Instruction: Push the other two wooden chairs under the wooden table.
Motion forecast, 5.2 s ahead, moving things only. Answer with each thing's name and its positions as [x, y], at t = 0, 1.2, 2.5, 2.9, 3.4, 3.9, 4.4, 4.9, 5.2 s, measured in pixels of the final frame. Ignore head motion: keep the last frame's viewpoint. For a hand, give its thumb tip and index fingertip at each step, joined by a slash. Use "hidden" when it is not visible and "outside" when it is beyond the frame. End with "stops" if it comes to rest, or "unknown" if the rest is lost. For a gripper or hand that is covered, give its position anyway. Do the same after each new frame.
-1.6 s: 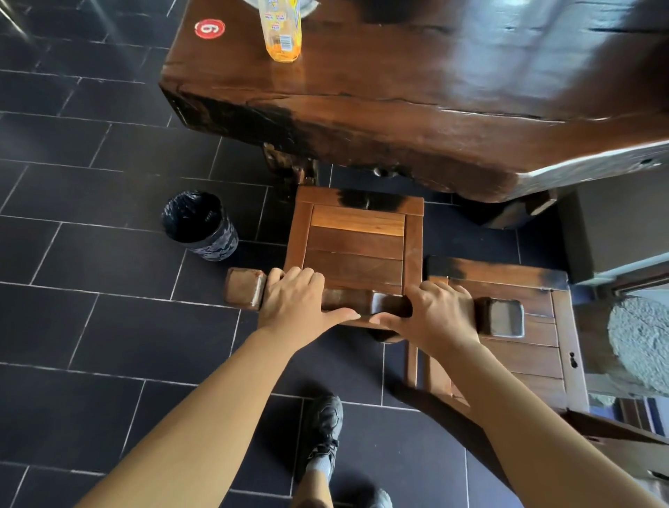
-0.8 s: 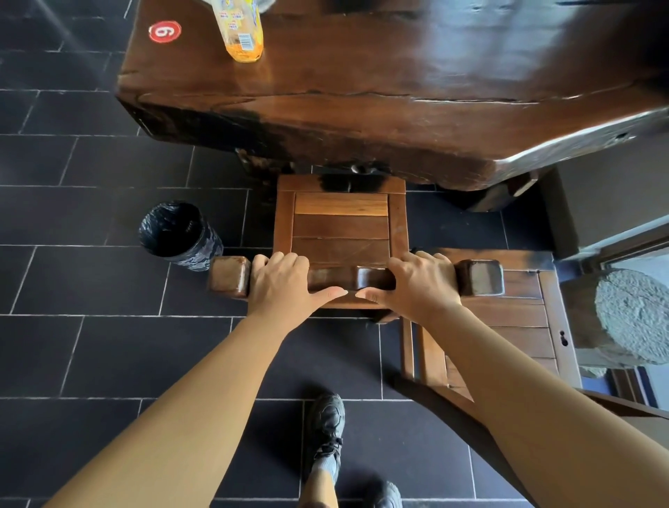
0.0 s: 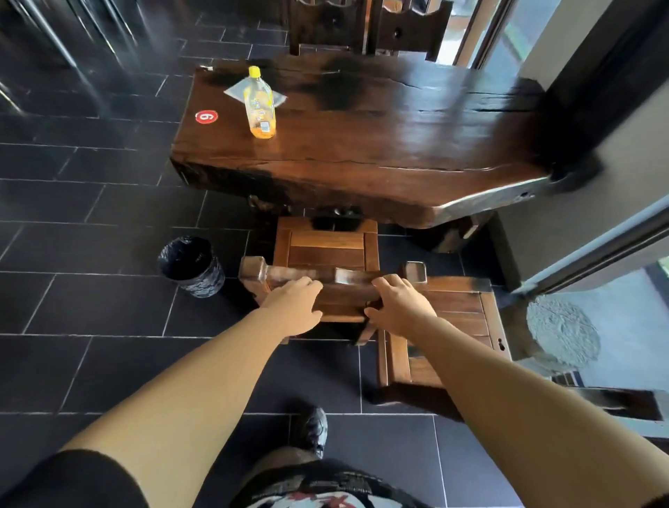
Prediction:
wooden chair with slatted seat: [455, 340] [455, 340] [469, 350] [468, 335] [467, 313] [467, 290] [470, 276] [474, 270] [476, 269]
left hand: [321, 310]/[319, 286] [544, 381]/[527, 350] [544, 391]/[498, 382] [531, 365]/[488, 358] [517, 336]/[478, 331] [509, 307]/[472, 304] [507, 288]/[471, 287] [502, 284]/[467, 282] [499, 285]/[470, 277]
right hand: [366, 308]/[374, 282] [591, 395]/[577, 359] [553, 394]/[568, 382] [542, 369]/[553, 357] [532, 339]/[542, 330] [522, 311]/[534, 303] [522, 289]/[529, 282] [514, 288]/[526, 281] [516, 290]/[523, 280]

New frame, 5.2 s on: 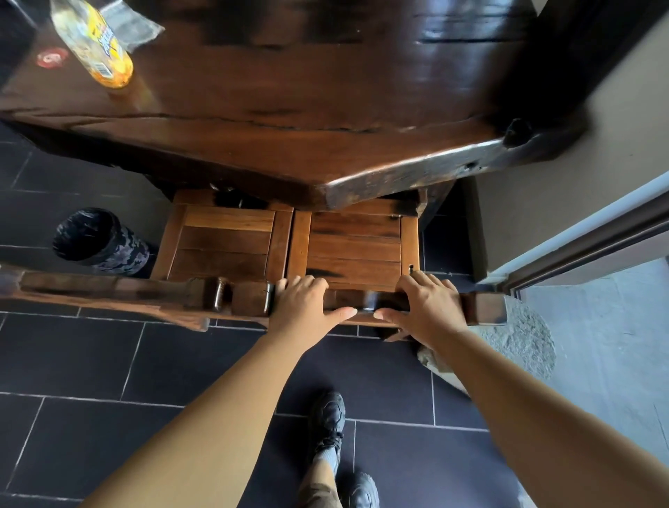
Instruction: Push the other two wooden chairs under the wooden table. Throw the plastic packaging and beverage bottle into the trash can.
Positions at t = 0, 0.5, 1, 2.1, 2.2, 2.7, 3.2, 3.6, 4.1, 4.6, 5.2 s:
wooden chair with slatted seat: [355, 272] [258, 210] stops
left hand: [351, 305]/[325, 289] [338, 371]/[323, 328] [272, 480]/[256, 401] outside outside outside outside outside outside outside outside
right hand: [379, 312]/[401, 295] [408, 358]/[409, 308] [391, 426]/[398, 360] outside outside outside outside outside outside outside outside

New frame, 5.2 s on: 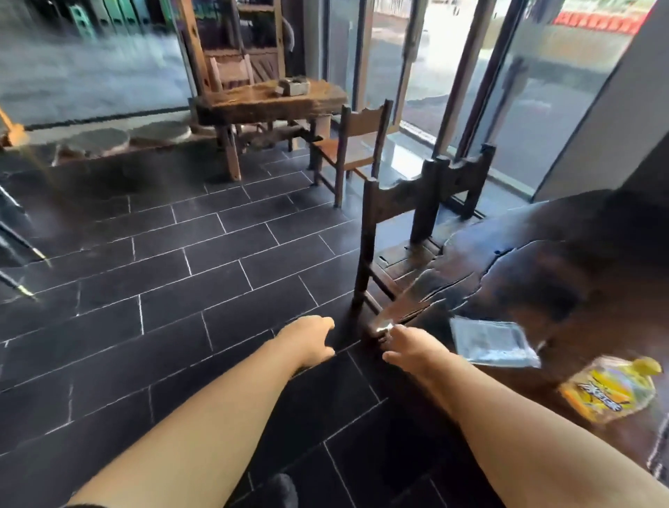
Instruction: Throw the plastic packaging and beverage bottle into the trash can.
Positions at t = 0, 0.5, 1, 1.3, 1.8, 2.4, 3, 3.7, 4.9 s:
clear plastic packaging: [493, 342] [493, 342] [493, 342] [493, 342] [494, 340] [484, 346] [519, 375] outside outside
left hand: [332, 349]/[331, 325] [394, 309]/[396, 296] [467, 319]/[468, 308] [476, 323]/[479, 315] [484, 325]/[490, 316] [486, 329]/[485, 327] [514, 351]/[515, 352] outside outside
right hand: [384, 358]/[390, 339] [436, 345]/[455, 343] [502, 363]/[519, 366] [506, 357]/[517, 367] [500, 354]/[507, 373] [497, 355]/[496, 353] [537, 383]/[531, 387] outside outside

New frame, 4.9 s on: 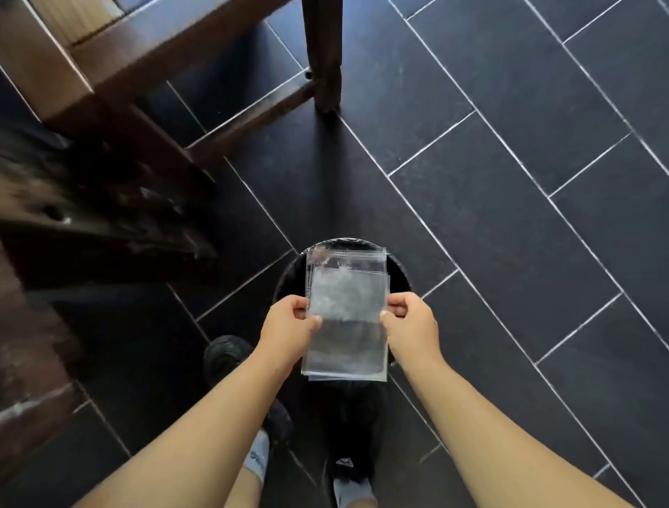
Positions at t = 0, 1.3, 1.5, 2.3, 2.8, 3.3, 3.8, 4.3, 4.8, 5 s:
clear plastic packaging: [347, 312] [359, 338] stops

